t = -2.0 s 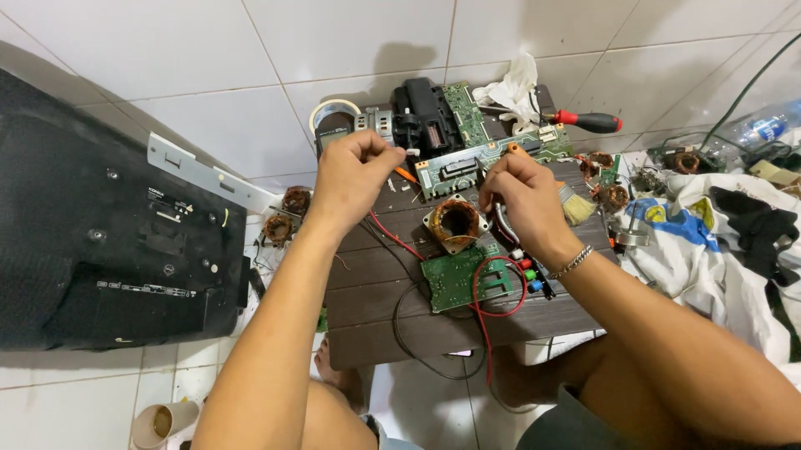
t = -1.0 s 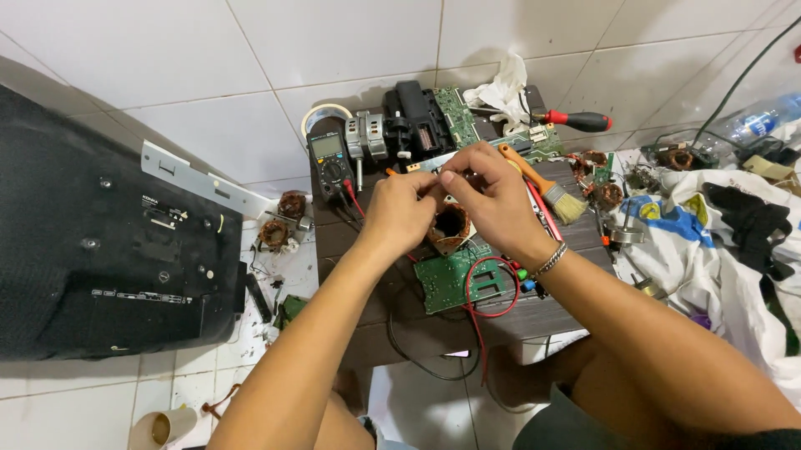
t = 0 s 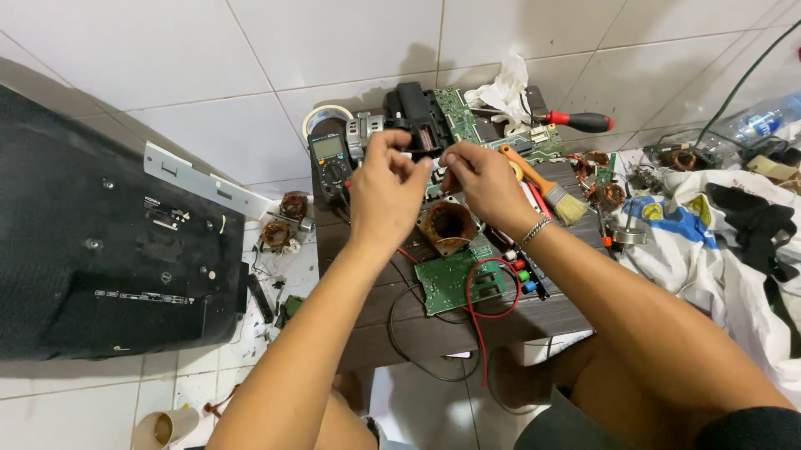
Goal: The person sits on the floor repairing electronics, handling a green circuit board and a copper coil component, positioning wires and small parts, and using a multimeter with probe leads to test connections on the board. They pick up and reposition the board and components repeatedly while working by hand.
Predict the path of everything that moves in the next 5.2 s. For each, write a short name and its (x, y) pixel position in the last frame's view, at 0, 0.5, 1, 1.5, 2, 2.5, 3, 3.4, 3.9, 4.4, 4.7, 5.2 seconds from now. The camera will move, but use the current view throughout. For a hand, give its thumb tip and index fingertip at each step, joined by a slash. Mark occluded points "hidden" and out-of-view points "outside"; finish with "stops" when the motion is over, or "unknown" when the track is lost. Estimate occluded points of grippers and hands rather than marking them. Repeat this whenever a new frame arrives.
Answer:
thin copper wire: (437, 160) (442, 188) (445, 179) (449, 175) (443, 180) (462, 169) (484, 155) (444, 198) (433, 188) (453, 110) (435, 124) (406, 145)
left hand: (424, 164)/(406, 142) (438, 224)/(405, 202) (436, 226)/(414, 226) (428, 222)/(404, 214) (429, 219)/(420, 225) (428, 218)/(418, 226) (433, 219)/(430, 203) (432, 219)/(433, 206) (428, 224)/(428, 223) (384, 140)/(385, 126) (422, 131)/(425, 107) (225, 118)/(225, 101)
right hand: (447, 164)/(437, 165) (451, 185)/(443, 190) (459, 170)/(445, 175) (465, 163)/(451, 166) (455, 173)/(442, 175) (698, 8)/(673, 14) (493, 146)/(492, 135) (455, 201)/(459, 197) (434, 184)/(432, 190) (520, 75)/(505, 91) (446, 135)/(440, 136) (472, 149)/(470, 146)

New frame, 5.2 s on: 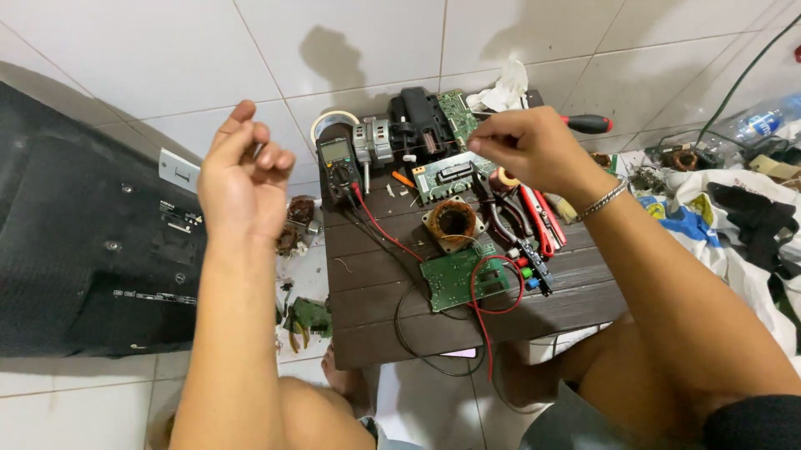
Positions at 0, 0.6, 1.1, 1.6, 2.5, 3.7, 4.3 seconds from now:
thin copper wire: (413, 144) (429, 159) (426, 194) (423, 196) (426, 191) (431, 208) (429, 212)
left hand: (244, 120)/(244, 104) (374, 195)/(376, 196) (415, 200)/(417, 200) (413, 196)/(415, 198) (421, 189)/(420, 187) (419, 218)/(421, 216) (417, 218)/(415, 217)
right hand: (476, 147)/(474, 145) (483, 125)/(479, 139) (462, 150)/(458, 123) (429, 196)/(437, 191) (434, 198)/(436, 195) (447, 203)/(454, 197) (435, 223)/(442, 218)

